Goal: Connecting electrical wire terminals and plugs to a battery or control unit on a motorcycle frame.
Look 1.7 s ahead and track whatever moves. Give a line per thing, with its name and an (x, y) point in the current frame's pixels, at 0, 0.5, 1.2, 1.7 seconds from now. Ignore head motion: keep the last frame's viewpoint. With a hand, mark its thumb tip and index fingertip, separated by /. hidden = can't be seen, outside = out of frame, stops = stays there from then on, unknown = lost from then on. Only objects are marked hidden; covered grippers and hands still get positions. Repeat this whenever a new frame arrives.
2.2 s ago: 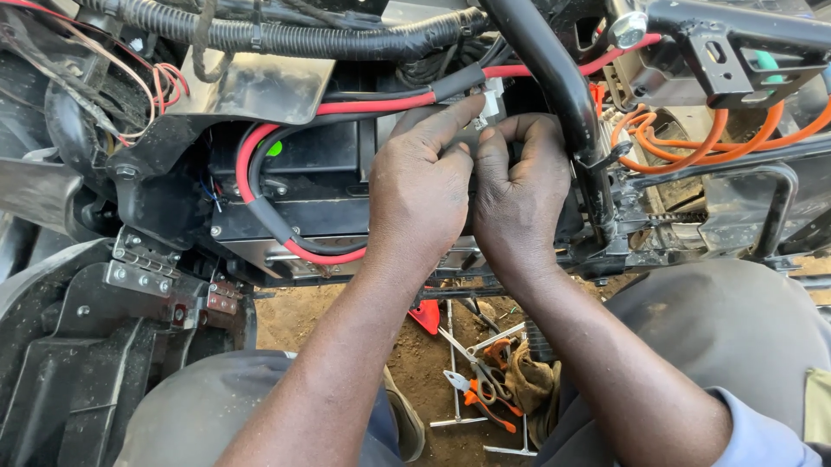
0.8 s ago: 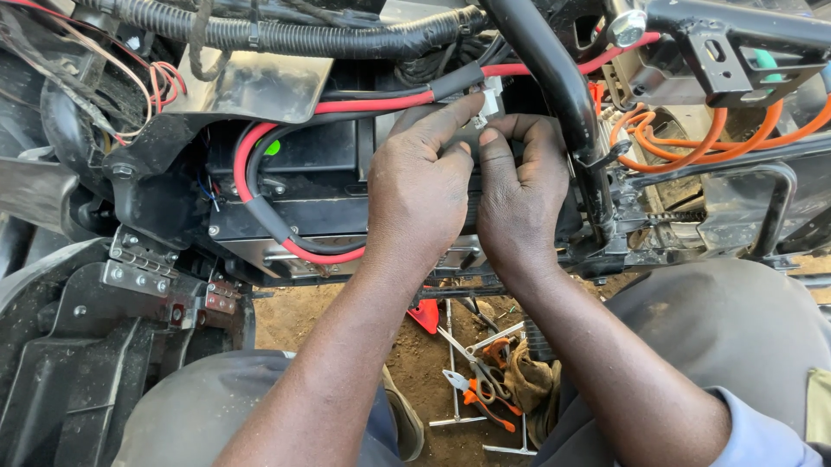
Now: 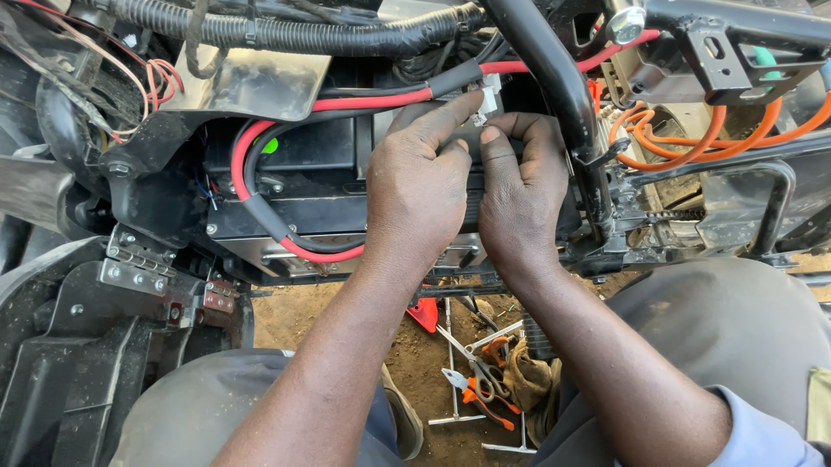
left hand: (453, 138)/(475, 85) (452, 139)/(475, 84) (460, 139)/(477, 90) (466, 146)/(487, 99)
right hand: (499, 129)/(492, 128) (499, 128)/(492, 127) (499, 173)/(492, 175) (535, 347)/(552, 347)

